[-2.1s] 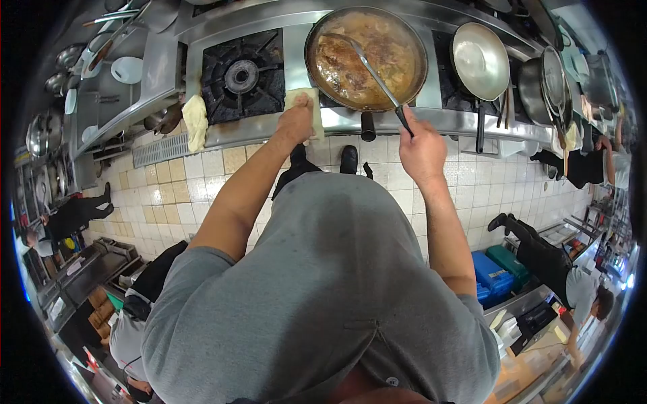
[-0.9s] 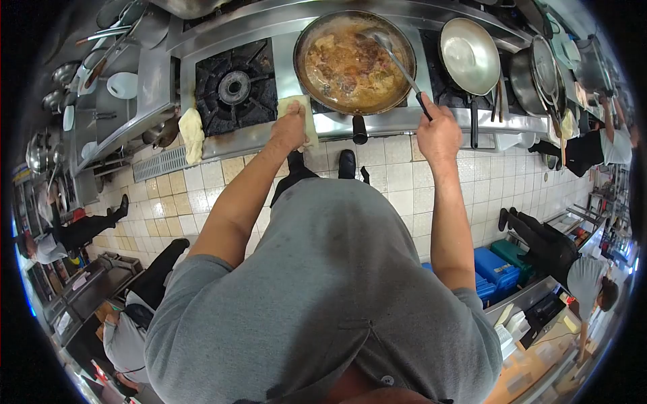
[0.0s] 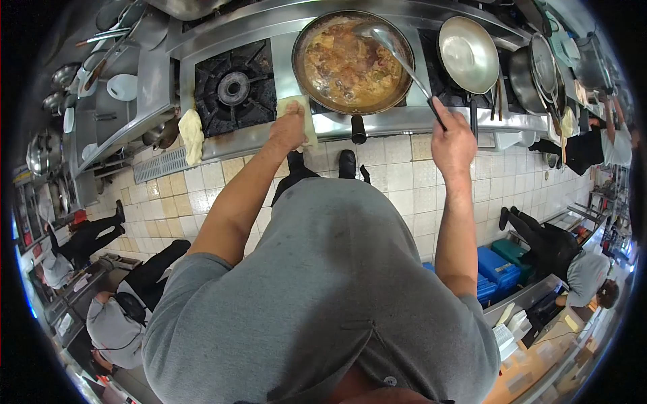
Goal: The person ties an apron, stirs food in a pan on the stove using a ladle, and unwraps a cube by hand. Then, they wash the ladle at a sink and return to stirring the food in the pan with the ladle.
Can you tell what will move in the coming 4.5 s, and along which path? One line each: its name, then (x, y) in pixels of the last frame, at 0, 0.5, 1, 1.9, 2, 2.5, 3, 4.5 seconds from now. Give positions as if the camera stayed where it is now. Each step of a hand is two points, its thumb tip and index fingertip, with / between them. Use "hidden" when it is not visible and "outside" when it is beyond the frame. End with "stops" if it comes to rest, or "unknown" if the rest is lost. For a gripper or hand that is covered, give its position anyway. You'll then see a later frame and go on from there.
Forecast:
long steel ladle with black handle: (406, 70) (420, 88) (392, 87) (372, 95) (385, 95) (405, 123) (442, 85) (428, 87)
right hand: (438, 122)/(435, 99) (464, 144)/(458, 122) (433, 134)/(427, 115) (415, 146)/(408, 130) (426, 145)/(419, 126) (439, 178)/(440, 161) (466, 147)/(473, 133) (453, 151)/(453, 148)

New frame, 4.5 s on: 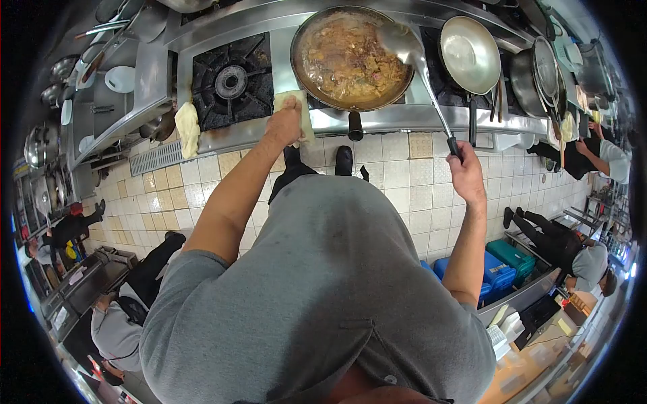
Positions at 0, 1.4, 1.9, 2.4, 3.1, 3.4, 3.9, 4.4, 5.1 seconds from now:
long steel ladle with black handle: (428, 86) (416, 90) (410, 91) (404, 93) (393, 93) (383, 93) (369, 70) (355, 51) (351, 62)
right hand: (451, 151)/(451, 148) (473, 104)/(478, 104) (467, 105)/(472, 105) (463, 106)/(468, 108) (449, 105)/(457, 107) (442, 108)/(454, 115) (434, 91)/(445, 105) (408, 66)/(416, 75) (405, 76)/(412, 78)

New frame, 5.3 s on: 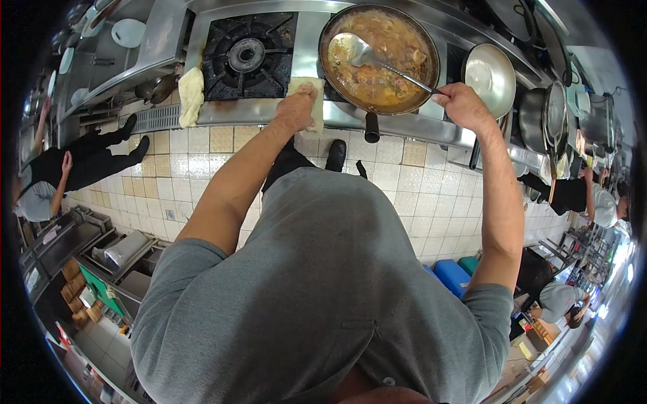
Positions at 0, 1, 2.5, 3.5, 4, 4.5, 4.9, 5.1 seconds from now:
long steel ladle with black handle: (385, 67) (398, 109) (451, 219) (447, 98) (458, 86) (452, 84) (447, 86) (443, 86)
right hand: (434, 97)/(438, 100) (447, 149)/(452, 162) (446, 231)/(443, 234) (497, 133)/(499, 121) (513, 107)/(514, 101) (511, 97)/(510, 93) (507, 95)/(505, 89) (502, 95)/(501, 90)

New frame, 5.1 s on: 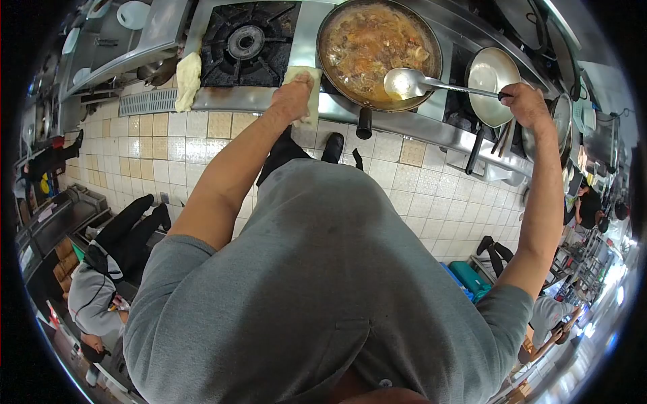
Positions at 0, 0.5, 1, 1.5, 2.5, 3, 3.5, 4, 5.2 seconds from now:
long steel ladle with black handle: (444, 86) (435, 89) (423, 92) (408, 89) (441, 129) (450, 193) (426, 178) (440, 178) (384, 67)
right hand: (506, 101)/(505, 95) (498, 107)/(497, 101) (484, 111)/(483, 106) (466, 113)/(467, 107) (491, 180)/(492, 178) (474, 239)/(472, 239) (440, 207)/(442, 210) (444, 195)/(444, 194) (395, 133)/(393, 124)

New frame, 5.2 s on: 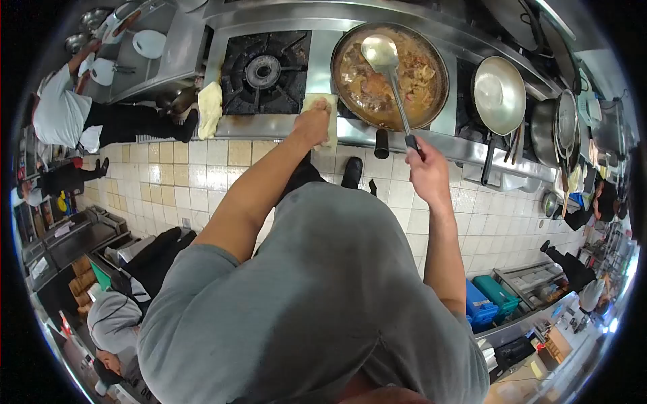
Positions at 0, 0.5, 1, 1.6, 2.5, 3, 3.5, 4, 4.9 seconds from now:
long steel ladle with black handle: (394, 89) (375, 89) (375, 95) (375, 99) (381, 125) (439, 126) (451, 118) (450, 110) (432, 114)
right hand: (410, 150)/(408, 142) (393, 141)/(393, 132) (393, 150)/(392, 141) (394, 155)/(393, 146) (412, 180)/(406, 171) (479, 184)/(476, 171) (502, 157)/(498, 144) (508, 134)/(501, 124) (496, 133)/(488, 125)

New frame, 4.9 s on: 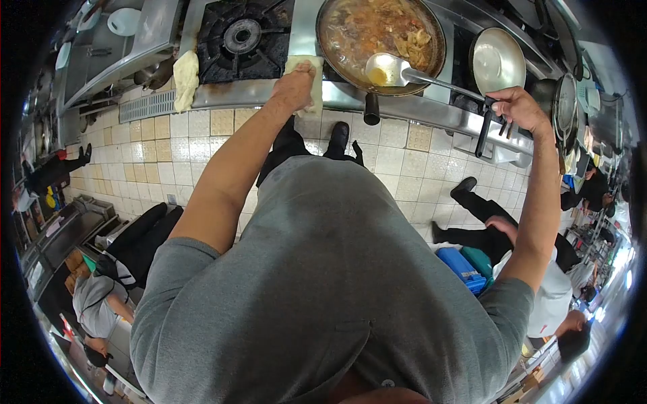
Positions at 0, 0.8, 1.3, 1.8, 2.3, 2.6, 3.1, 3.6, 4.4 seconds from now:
long steel ladle with black handle: (428, 80) (405, 71) (402, 69) (395, 69) (409, 84) (401, 76) (188, 38) (111, 34) (115, 29)
left hand: (307, 102)/(312, 70) (306, 103)/(311, 70) (307, 101)/(311, 70) (308, 102)/(311, 69) (257, 122)/(252, 105) (201, 180)/(198, 177) (171, 208)/(174, 209) (134, 194)/(136, 195) (83, 50)/(85, 45)
right hand: (497, 106)/(487, 96) (475, 98)/(466, 89) (469, 98)/(463, 88) (460, 103)/(455, 95) (472, 132)/(468, 122) (464, 142)/(463, 130) (220, 38)/(229, 34) (126, 28)/(132, 21) (117, 44)/(123, 40)

